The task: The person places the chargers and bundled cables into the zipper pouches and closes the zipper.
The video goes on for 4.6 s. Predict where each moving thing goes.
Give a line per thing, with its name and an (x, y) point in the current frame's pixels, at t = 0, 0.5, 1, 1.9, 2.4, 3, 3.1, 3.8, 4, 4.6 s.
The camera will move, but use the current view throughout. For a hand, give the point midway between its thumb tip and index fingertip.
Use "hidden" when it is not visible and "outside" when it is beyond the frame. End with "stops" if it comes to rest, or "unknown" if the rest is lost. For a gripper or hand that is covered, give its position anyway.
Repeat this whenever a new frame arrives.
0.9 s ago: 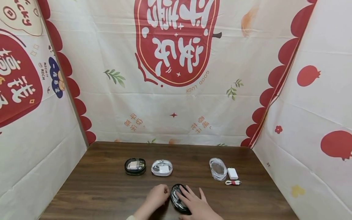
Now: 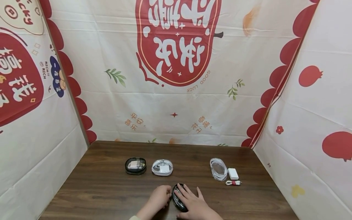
black-trimmed clear zipper pouch: (182, 197) (182, 198) (182, 198) (183, 196) (184, 196) (185, 196) (185, 195) (188, 196) (187, 196) (189, 186)
left hand: (176, 196) (177, 198) (176, 197) (181, 203) (182, 204) (185, 200) (185, 198) (184, 193) (184, 193) (184, 190)
right hand: (181, 202) (181, 203) (181, 202) (188, 187) (189, 187) (196, 189) (196, 190) (200, 191) (200, 192) (200, 187)

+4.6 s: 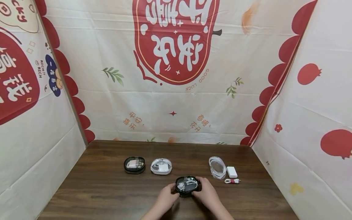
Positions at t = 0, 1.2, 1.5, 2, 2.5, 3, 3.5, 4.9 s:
black-trimmed clear zipper pouch: (188, 185) (187, 171) stops
white-trimmed clear zipper pouch: (218, 167) (218, 167) (218, 167) (218, 167) (216, 167) (216, 168) (213, 174) (205, 190)
left hand: (183, 188) (186, 173) (184, 173) (189, 176) (202, 181) (207, 180) (206, 181) (205, 191)
right hand: (199, 185) (199, 171) (199, 172) (207, 169) (217, 169) (216, 172) (212, 177) (207, 196)

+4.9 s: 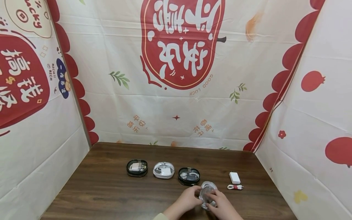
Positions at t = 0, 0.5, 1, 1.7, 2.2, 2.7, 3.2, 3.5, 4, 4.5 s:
white-trimmed clear zipper pouch: (208, 194) (202, 197) (196, 199) (187, 199) (183, 199) (180, 199) stops
left hand: (208, 196) (203, 198) (197, 200) (188, 198) (185, 200) (183, 199) (181, 197) (180, 197) (178, 196) (178, 193)
right hand: (210, 200) (205, 204) (197, 206) (186, 207) (181, 207) (185, 205) (192, 210) (191, 211) stops

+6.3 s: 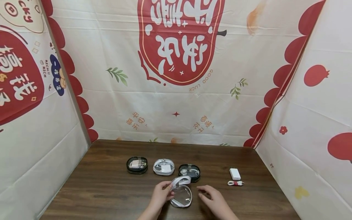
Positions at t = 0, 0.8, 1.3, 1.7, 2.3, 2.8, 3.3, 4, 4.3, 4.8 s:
bundled white cable with red strap: (236, 183) (236, 182) (235, 184) (233, 183) (221, 183) (208, 185) (194, 187) (188, 190) (188, 191) (185, 192)
right hand: (204, 191) (241, 181) (243, 184) (242, 185) (231, 184) (218, 186) (205, 188) (198, 191) (197, 191) (194, 191)

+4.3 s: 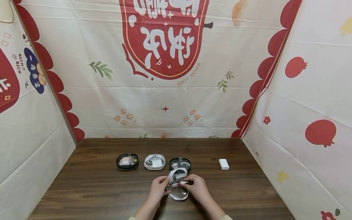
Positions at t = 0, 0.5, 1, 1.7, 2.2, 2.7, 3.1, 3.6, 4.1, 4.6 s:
white wall charger: (224, 164) (224, 164) (224, 164) (224, 164) (224, 164) (223, 163) (223, 162) (223, 163) (222, 166) (219, 169)
right hand: (189, 184) (186, 184) (185, 185) (196, 178) (214, 170) (225, 163) (227, 162) (230, 165) (230, 167) (226, 170)

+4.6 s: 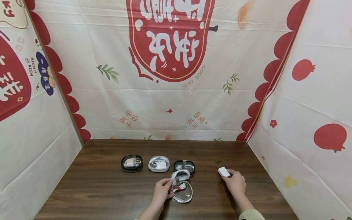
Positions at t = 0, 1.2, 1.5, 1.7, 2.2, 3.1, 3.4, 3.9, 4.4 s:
white wall charger: (224, 172) (208, 184) (202, 187) (198, 188) (190, 192) (187, 195) stops
right hand: (231, 173) (215, 185) (208, 187) (204, 189) (196, 193) (194, 195) (193, 195) (194, 193) (199, 181)

